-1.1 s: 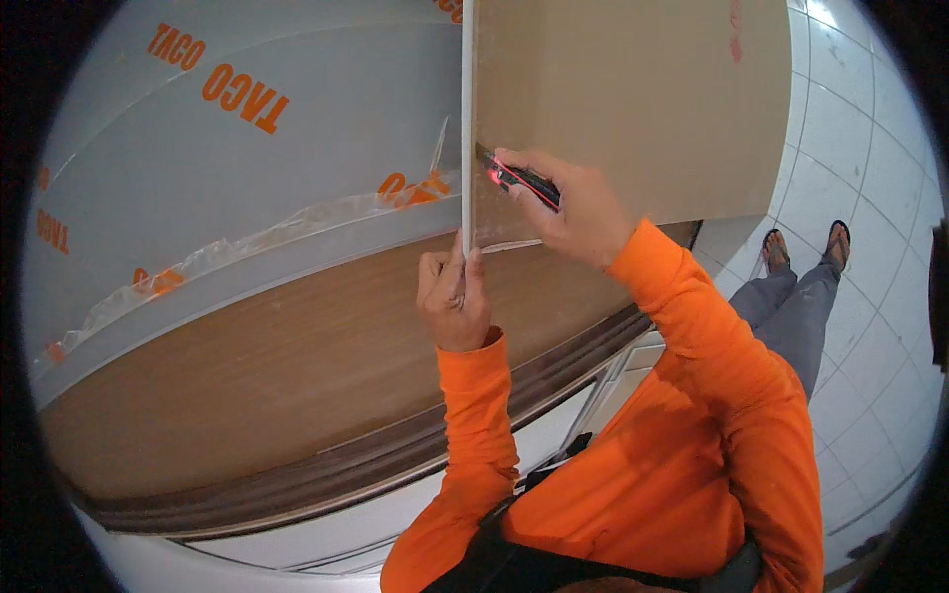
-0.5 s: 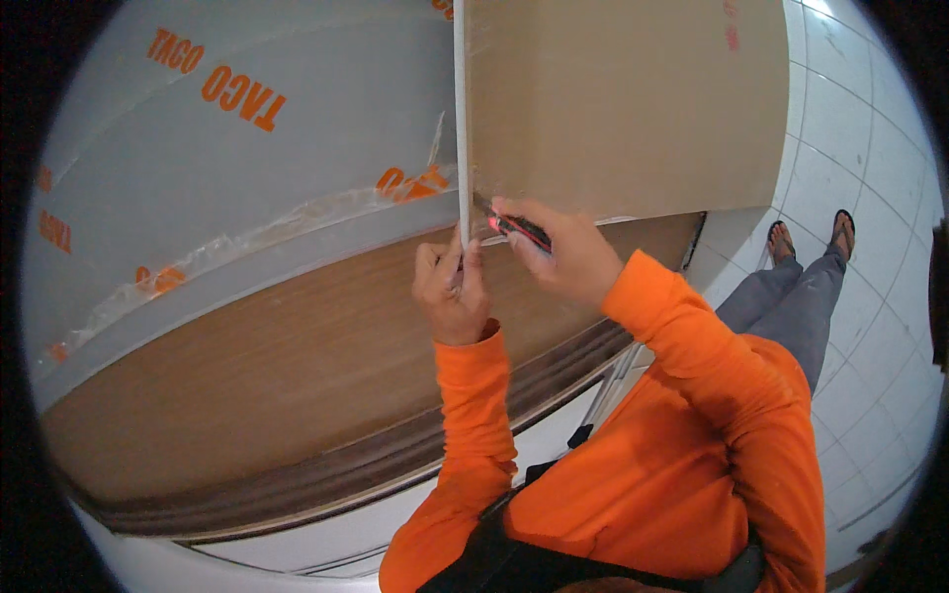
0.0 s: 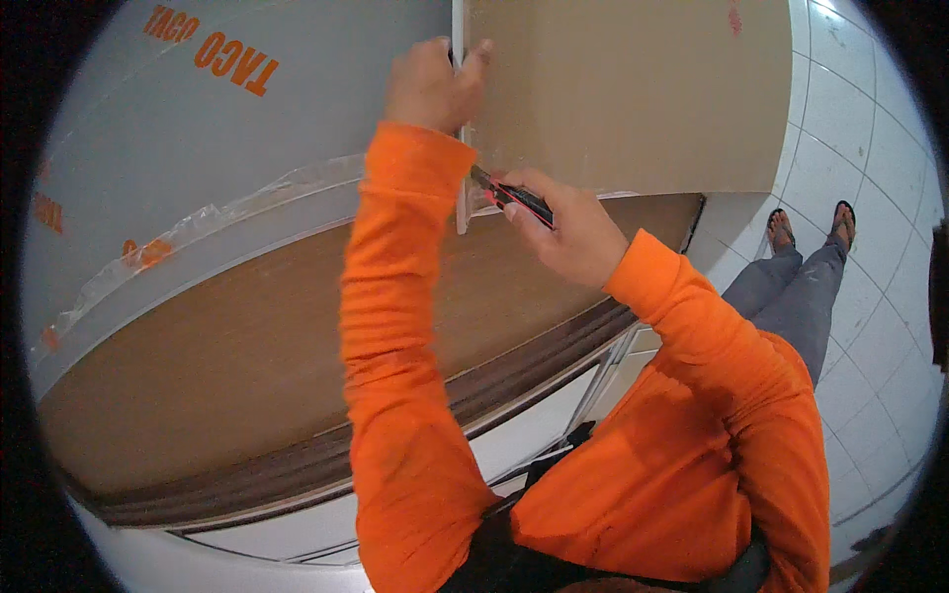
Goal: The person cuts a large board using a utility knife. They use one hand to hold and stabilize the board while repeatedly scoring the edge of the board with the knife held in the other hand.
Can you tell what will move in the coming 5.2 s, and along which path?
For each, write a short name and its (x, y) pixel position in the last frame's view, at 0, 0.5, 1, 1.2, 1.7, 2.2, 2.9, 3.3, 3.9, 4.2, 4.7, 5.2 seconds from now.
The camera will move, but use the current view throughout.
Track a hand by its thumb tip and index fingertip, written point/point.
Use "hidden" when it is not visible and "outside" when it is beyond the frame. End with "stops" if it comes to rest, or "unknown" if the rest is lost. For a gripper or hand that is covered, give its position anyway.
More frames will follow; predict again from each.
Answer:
red and black utility knife: (512, 196) (504, 224) (659, 240) (851, 246) (927, 335) hidden hidden hidden hidden hidden hidden hidden
long narrow white board strip: (458, 18) (452, 23) outside outside hidden hidden hidden hidden hidden hidden hidden hidden
left hand: (480, 54)/(452, 65) (475, 43)/(444, 62) (460, 23)/(439, 40) (447, 20)/(440, 34) (747, 69)/(722, 59) (880, 101)/(852, 64) unknown
right hand: (518, 209)/(504, 182) (512, 245)/(501, 220) (667, 249)/(657, 235) (843, 254)/(851, 241) (924, 328)/(922, 333) unknown

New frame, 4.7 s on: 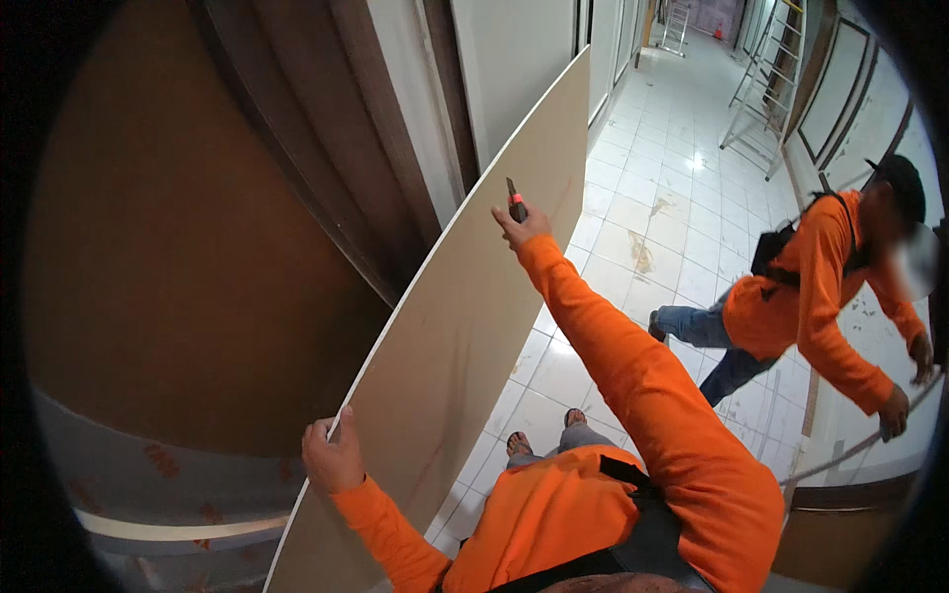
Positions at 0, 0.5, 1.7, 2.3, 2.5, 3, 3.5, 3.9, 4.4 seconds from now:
red and black utility knife: (516, 203) (525, 155) (687, 197) (753, 336) (748, 358) (730, 379) (716, 383) (748, 373) (748, 408)
large gypsum board: (452, 356) (474, 324) (549, 402) (632, 434) (628, 431) (657, 420) (648, 426) (621, 421) (621, 421)
left hand: (347, 412)/(336, 426) (334, 412)/(330, 431) (632, 387)/(619, 388) (715, 467)/(710, 462) (710, 474)/(706, 471) (724, 468)/(722, 468) (787, 470)/(791, 469) (786, 461)/(788, 461) (715, 481)/(706, 482)
right hand: (493, 209)/(508, 213) (503, 157)/(534, 147) (673, 184)/(672, 192) (743, 326)/(743, 327) (738, 350)/(738, 352) (719, 377)/(721, 377) (705, 378)/(705, 382) (755, 379)/(750, 375) (756, 416)/(747, 410)

